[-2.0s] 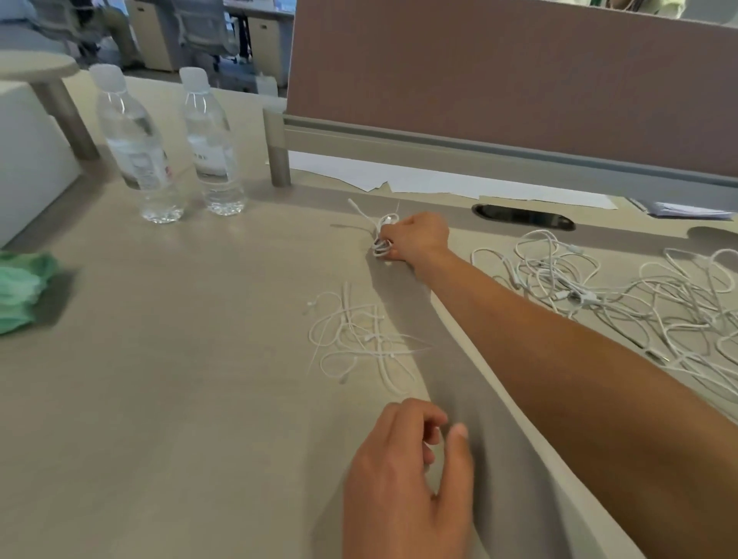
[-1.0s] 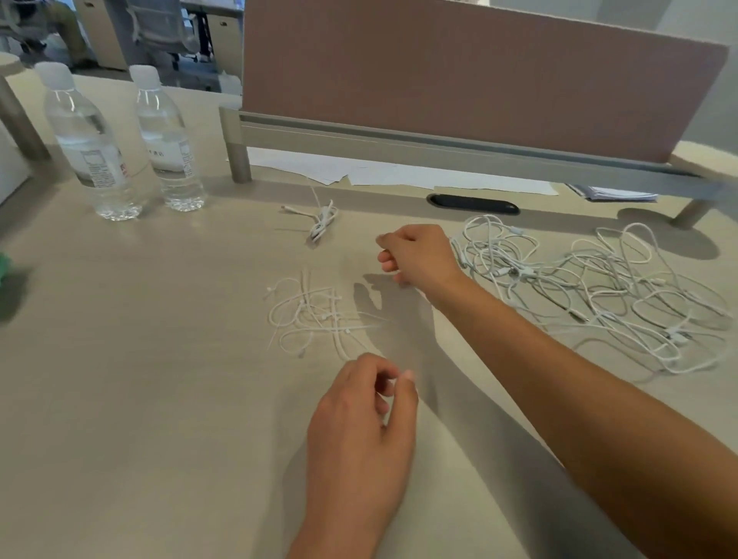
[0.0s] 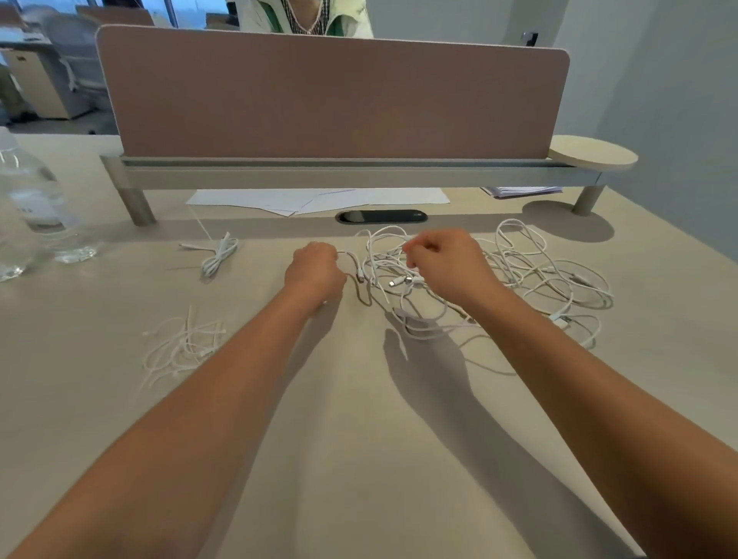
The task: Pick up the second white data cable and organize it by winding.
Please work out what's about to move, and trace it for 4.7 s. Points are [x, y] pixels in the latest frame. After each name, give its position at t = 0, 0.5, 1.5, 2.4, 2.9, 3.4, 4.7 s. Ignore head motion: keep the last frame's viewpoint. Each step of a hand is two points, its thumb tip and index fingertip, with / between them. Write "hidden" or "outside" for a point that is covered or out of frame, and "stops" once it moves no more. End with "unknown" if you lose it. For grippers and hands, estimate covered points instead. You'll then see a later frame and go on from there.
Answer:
white data cable: [386, 277] [382, 221] [432, 150] [400, 193] [395, 204] [358, 253] [405, 310]
left hand: [333, 276]/[332, 269] [325, 208]/[316, 232] [430, 167]/[434, 175] [376, 159]/[382, 180] [392, 175]/[393, 186] [340, 245]/[370, 246] [369, 295]/[396, 323]
right hand: [415, 249]/[408, 261] [402, 223]/[401, 235] [524, 104]/[494, 120] [501, 261]/[518, 291] [469, 210]/[438, 246] [579, 314]/[546, 319] [439, 330]/[439, 352]

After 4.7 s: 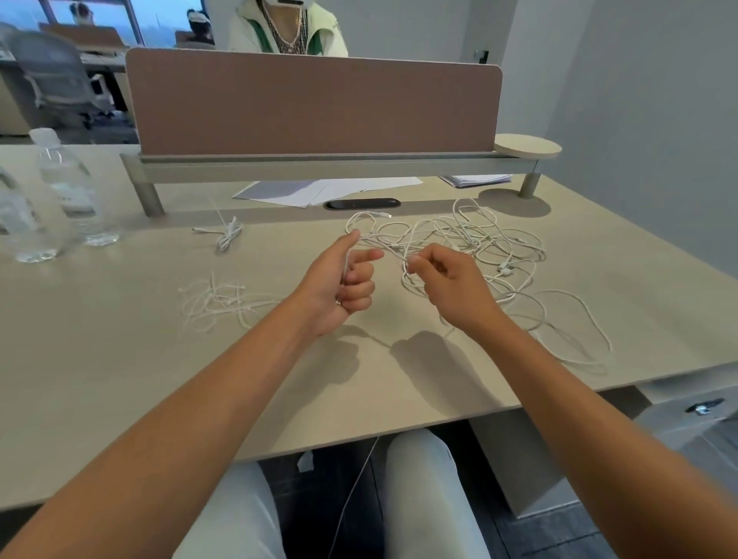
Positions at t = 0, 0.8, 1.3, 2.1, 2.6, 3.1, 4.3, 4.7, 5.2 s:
white data cable: [386, 263] [379, 265] [374, 282] [366, 267] [389, 281] [371, 277] [384, 285] [387, 281] [384, 270]
left hand: [361, 236]/[381, 256] [353, 227]/[381, 250] [381, 234]/[377, 244] [350, 222]/[378, 225] [387, 239]/[412, 263] [367, 236]/[393, 262] [371, 237]/[398, 274] [385, 245]/[393, 268] [365, 238]/[396, 250]
right hand: [411, 258]/[412, 275] [407, 288]/[409, 300] [395, 301]/[390, 318] [417, 299]/[422, 320] [406, 268]/[415, 282] [418, 261]/[432, 294] [392, 262]/[381, 256] [397, 272]/[409, 259] [401, 276]/[399, 272]

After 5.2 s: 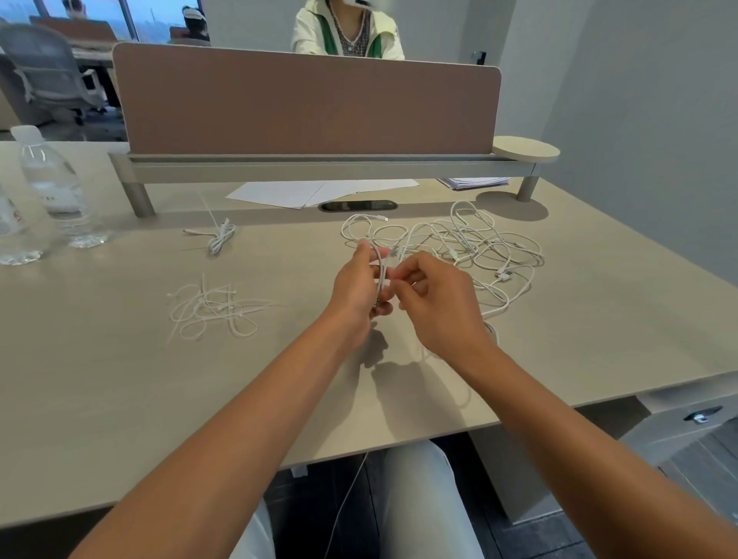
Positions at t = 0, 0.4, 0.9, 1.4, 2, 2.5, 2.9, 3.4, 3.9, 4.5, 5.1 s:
white data cable: [381, 277] [380, 280] [383, 286] [364, 262] [361, 255] [363, 257] [365, 258] [367, 261] [384, 265] [378, 281] [388, 285]
left hand: [361, 244]/[392, 256] [366, 246]/[396, 266] [383, 246]/[399, 271] [353, 238]/[373, 239] [355, 219]/[384, 216] [354, 221]/[382, 217] [357, 220]/[385, 222] [360, 224]/[388, 226] [377, 252]/[398, 266] [374, 254]/[400, 265] [379, 259]/[401, 279]
right hand: [398, 284]/[396, 280] [411, 255]/[398, 252] [392, 259]/[375, 260] [381, 294]/[376, 306] [396, 295]/[405, 315] [406, 282]/[413, 297] [399, 275]/[401, 282] [391, 266]/[403, 279] [383, 269]/[404, 268] [425, 244]/[417, 269] [406, 248]/[394, 270]

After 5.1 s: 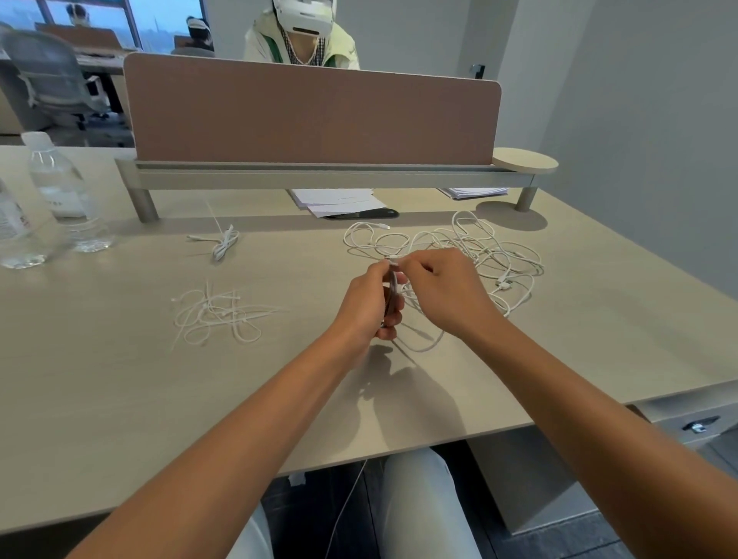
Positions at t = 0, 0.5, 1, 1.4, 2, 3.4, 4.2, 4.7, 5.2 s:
white data cable: [392, 293] [386, 290] [392, 292] [393, 292] [395, 296] [360, 261] [365, 265] [361, 267] [376, 276]
left hand: [383, 267]/[405, 286] [376, 268]/[400, 281] [372, 251]/[403, 276] [372, 246]/[404, 276] [383, 261]/[412, 277] [343, 234]/[368, 239] [350, 232]/[373, 235] [347, 232]/[367, 232] [365, 241]/[387, 251]
right hand: [410, 257]/[398, 277] [413, 262]/[400, 267] [394, 261]/[391, 261] [402, 268]/[389, 257] [395, 281]/[407, 269] [392, 288]/[393, 316] [396, 292]/[410, 305] [386, 301]/[401, 312] [395, 278]/[408, 286]

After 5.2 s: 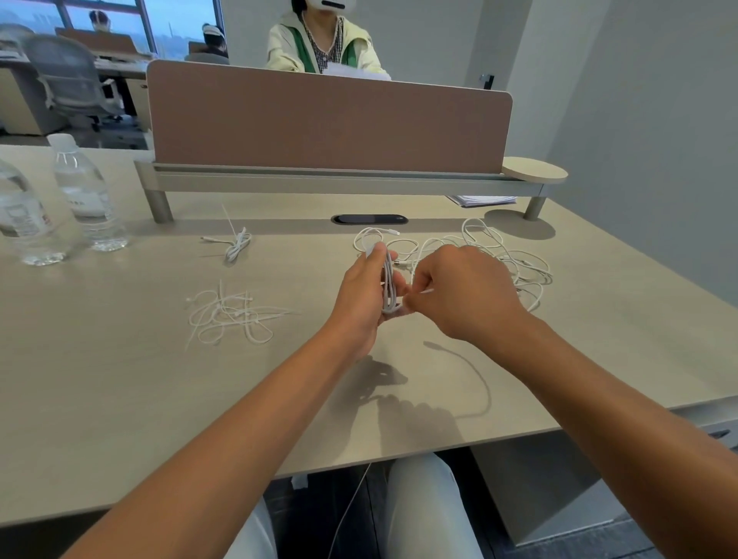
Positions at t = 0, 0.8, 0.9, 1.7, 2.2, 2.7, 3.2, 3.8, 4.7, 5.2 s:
white data cable: [389, 281] [396, 286] [397, 288] [392, 297] [370, 299] [381, 299] [386, 299] [381, 293] [360, 279] [367, 276]
left hand: [379, 246]/[399, 256] [395, 260]/[404, 281] [397, 261]/[406, 285] [390, 253]/[408, 290] [371, 258]/[386, 291] [374, 261]/[397, 294] [377, 256]/[406, 290] [376, 257]/[395, 286] [343, 243]/[365, 257] [369, 243]/[375, 252]
right hand: [408, 283]/[420, 292] [402, 290]/[418, 280] [404, 292]/[420, 279] [411, 271]/[429, 286] [431, 274]/[441, 295] [405, 262]/[402, 283] [394, 277]/[383, 273] [388, 292]/[381, 285] [399, 304]/[392, 311] [385, 302]/[383, 310]

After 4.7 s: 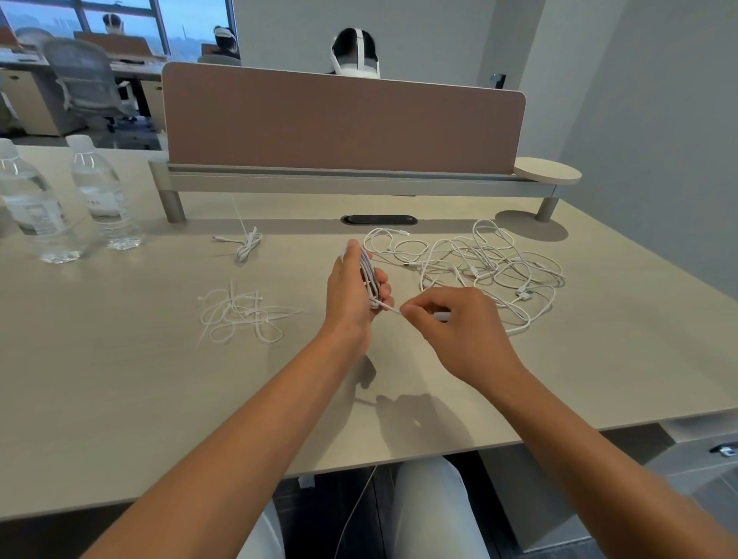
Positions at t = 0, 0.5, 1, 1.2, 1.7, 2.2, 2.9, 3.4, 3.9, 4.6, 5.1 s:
white data cable: [370, 280] [378, 277] [371, 278] [368, 277] [382, 284] [375, 273] [391, 282] [391, 282] [377, 316] [237, 390] [222, 385]
left hand: [354, 244]/[375, 258] [380, 244]/[386, 253] [355, 240]/[378, 255] [353, 242]/[376, 257] [374, 249]/[390, 261] [361, 240]/[380, 248] [379, 245]/[397, 250] [385, 247]/[406, 266] [363, 267]/[394, 303] [216, 343]/[260, 360] [200, 342]/[246, 352]
right hand: [410, 306]/[403, 312] [395, 303]/[393, 311] [393, 308]/[389, 316] [396, 312]/[395, 317] [400, 281]/[408, 291] [410, 281]/[406, 291] [403, 279]/[409, 272] [396, 267]/[400, 275] [377, 302]/[389, 290] [298, 311]/[294, 308] [241, 310]/[238, 310]

